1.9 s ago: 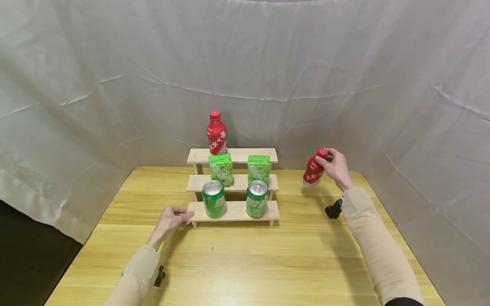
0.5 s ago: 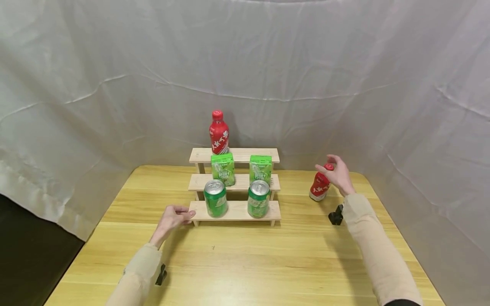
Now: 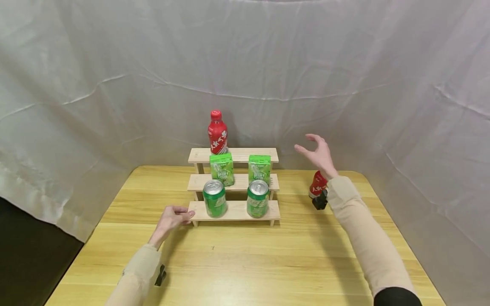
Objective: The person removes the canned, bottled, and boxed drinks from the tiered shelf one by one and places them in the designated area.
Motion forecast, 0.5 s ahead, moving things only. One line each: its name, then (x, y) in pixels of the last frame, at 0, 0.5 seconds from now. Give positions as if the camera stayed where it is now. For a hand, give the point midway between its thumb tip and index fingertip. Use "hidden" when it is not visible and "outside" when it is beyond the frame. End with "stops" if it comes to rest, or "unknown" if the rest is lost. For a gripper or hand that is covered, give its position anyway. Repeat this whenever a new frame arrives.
right hand: (302, 141) (270, 129)

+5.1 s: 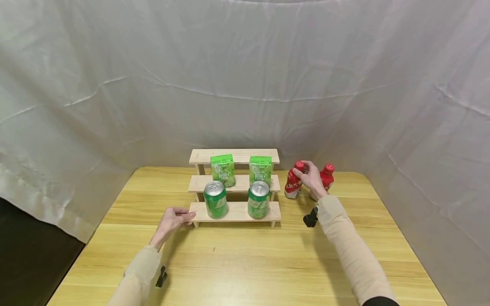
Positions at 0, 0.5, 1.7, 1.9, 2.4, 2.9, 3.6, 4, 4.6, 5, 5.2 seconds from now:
green drink carton: (260, 170) (260, 170) (260, 170) (261, 170) (278, 169) (309, 175) (325, 195) (328, 201) stops
right hand: (299, 165) (292, 151) (262, 162) (264, 161) (282, 158) (314, 164) (330, 184) (333, 191) (334, 193) (330, 182) (325, 176)

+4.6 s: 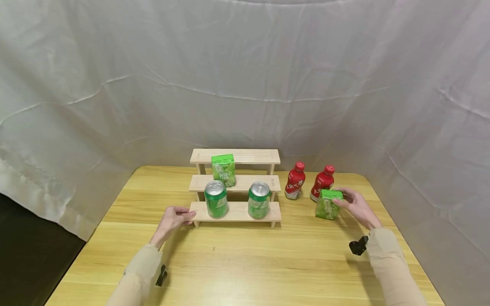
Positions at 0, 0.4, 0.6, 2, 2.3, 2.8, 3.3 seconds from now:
green drink carton: (224, 170) (224, 170) (224, 170) (224, 170) (224, 170) (223, 170) (233, 167)
right hand: (334, 194) (330, 183) (326, 177) (235, 159) (230, 159) (228, 161) (238, 157)

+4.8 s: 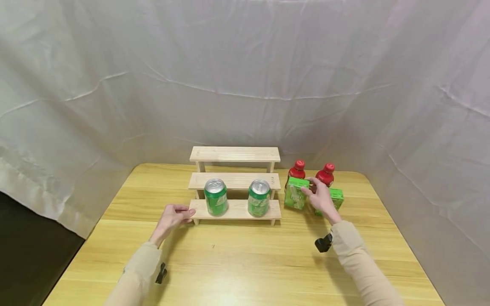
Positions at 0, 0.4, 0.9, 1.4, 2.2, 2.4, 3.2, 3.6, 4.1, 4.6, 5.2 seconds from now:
green soda can: (259, 198) (259, 198) (259, 198) (259, 199) (270, 201) (283, 202) (327, 215) (329, 219) stops

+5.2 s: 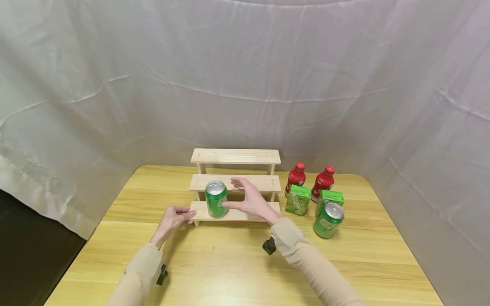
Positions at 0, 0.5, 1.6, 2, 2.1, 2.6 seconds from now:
green soda can: (217, 199) (217, 199) (263, 202) (292, 203) (296, 205) (299, 216)
right hand: (229, 191) (216, 192) (264, 195) (294, 197) (299, 199) (303, 208)

